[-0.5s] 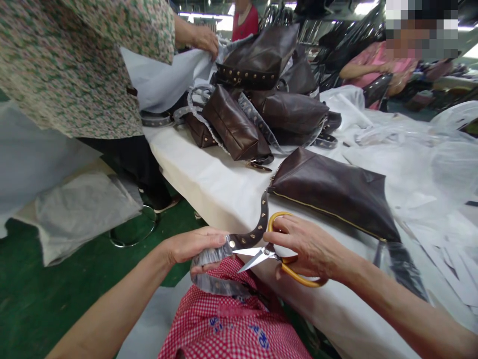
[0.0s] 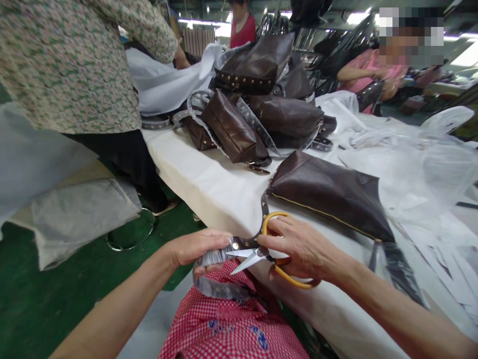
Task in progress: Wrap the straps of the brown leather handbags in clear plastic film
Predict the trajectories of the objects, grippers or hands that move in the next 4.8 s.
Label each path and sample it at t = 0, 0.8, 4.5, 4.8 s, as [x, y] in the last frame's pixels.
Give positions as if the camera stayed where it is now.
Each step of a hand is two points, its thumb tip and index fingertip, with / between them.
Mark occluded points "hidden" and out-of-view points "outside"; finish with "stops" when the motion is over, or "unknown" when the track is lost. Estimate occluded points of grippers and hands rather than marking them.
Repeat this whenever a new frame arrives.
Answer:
brown leather handbag with studded strap: [329, 194] [331, 195] [352, 198] [359, 200]
clear plastic film sleeve: [209, 269] [213, 273] [269, 323] [270, 323]
left hand: [234, 241]/[235, 260] [239, 246]/[234, 265] [291, 310]/[282, 308] [288, 295]/[284, 306]
right hand: [266, 270]/[263, 247] [270, 262]/[268, 255] outside [318, 296]/[296, 269]

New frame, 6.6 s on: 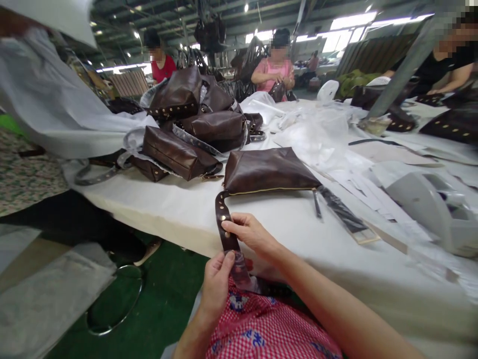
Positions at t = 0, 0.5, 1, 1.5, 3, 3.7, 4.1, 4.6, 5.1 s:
brown leather handbag with studded strap: [266, 171] [268, 172] [269, 172] [268, 174] [271, 176] [267, 178] [267, 178] [265, 180] [265, 184]
clear plastic film sleeve: [240, 274] [243, 278] [240, 274] [240, 279] [225, 299] [231, 293] [238, 286] [240, 279] [249, 275]
left hand: [234, 250]/[242, 256] [240, 253]/[245, 261] [237, 251]/[241, 255] [240, 266]/[245, 267] [228, 277]/[229, 293] [230, 272]/[232, 282] [236, 258]/[239, 269] [239, 248]/[239, 256] [248, 244]/[248, 251]
right hand: [221, 226]/[228, 235] [229, 223]/[235, 237] [229, 223]/[236, 227] [249, 228]/[250, 235] [227, 243]/[228, 248] unknown

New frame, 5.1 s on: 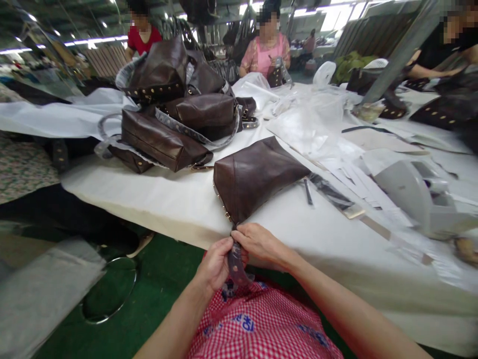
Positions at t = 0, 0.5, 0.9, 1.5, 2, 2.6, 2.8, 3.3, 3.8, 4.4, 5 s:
brown leather handbag with studded strap: [254, 176] [255, 175] [253, 176] [257, 173] [257, 172] [257, 174] [259, 173] [259, 176] [253, 176] [243, 177] [254, 183]
clear plastic film sleeve: [237, 269] [237, 280] [247, 259] [240, 265] [231, 293] [226, 287] [231, 281] [232, 270] [244, 270] [250, 257] [265, 250]
left hand: [235, 238]/[236, 245] [237, 239]/[239, 246] [242, 255]/[227, 238] [235, 237]/[232, 243] [232, 259]/[227, 241] [231, 239]/[230, 246] [236, 233]/[233, 240] [236, 229]/[236, 235] [243, 227]/[244, 236] [245, 218]/[243, 218] [263, 231]/[260, 229]
right hand: [232, 233]/[243, 247] [239, 203]/[245, 223] [234, 207]/[242, 223] [246, 288]/[246, 296] [236, 209]/[219, 203] [226, 209]/[228, 210] [225, 211]/[229, 212] [225, 214]/[229, 215] [236, 212]/[226, 216] [257, 237]/[256, 236] [264, 237]/[266, 246]

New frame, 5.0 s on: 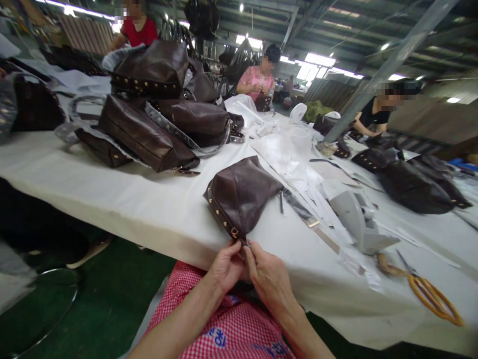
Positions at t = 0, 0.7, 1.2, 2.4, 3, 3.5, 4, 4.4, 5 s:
brown leather handbag with studded strap: [241, 194] [245, 193] [245, 180] [246, 174] [246, 177] [245, 177] [250, 175] [251, 175] [243, 176]
clear plastic film sleeve: [246, 261] [256, 268] [261, 266] [249, 264] [243, 263] [259, 259] [244, 261] [224, 256] [238, 263]
left hand: [244, 242]/[242, 240] [246, 241]/[249, 246] [224, 222]/[232, 223] [236, 236]/[239, 240] [214, 216]/[215, 221] [218, 219]/[233, 220] [206, 212]/[220, 210] [261, 277]/[265, 274] [204, 215]/[208, 220]
right hand: [247, 248]/[247, 257] [252, 267]/[253, 266] [278, 290]/[275, 296] [266, 289]/[266, 303] unknown

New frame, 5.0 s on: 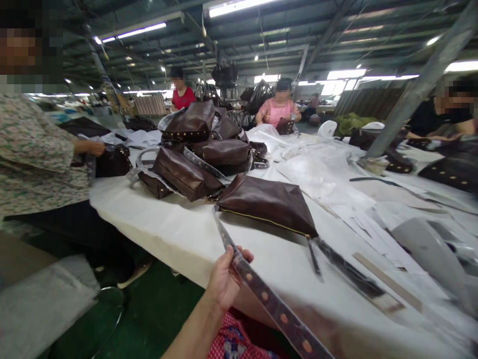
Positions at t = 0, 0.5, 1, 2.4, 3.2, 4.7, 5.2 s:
brown leather handbag with studded strap: [267, 203] [268, 205] [272, 203] [284, 208] [285, 214] [266, 205] [266, 201]
clear plastic film sleeve: [269, 299] [256, 280] [316, 319] [251, 345] [277, 358] [274, 333] [313, 342]
left hand: [231, 242]/[235, 247] [215, 224]/[216, 223] [206, 218]/[212, 216] [303, 340]/[289, 344] [358, 336]/[350, 353] [230, 281]/[224, 285] [226, 275]/[225, 286]

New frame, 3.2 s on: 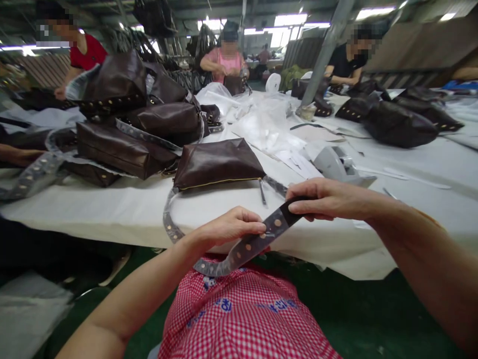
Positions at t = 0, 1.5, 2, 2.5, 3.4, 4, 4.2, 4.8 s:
brown leather handbag with studded strap: [218, 165] [213, 165] [210, 160] [212, 160] [229, 160] [226, 159] stops
clear plastic film sleeve: [220, 267] [229, 257] [248, 248] [243, 239] [223, 240] [240, 264] [240, 265] [218, 243]
left hand: [270, 231]/[268, 243] [190, 236]/[187, 242] [182, 232]/[183, 241] [222, 259]/[238, 233] [295, 238]/[292, 247] [281, 221]/[280, 226] [286, 226]/[282, 228] [299, 225]/[291, 227]

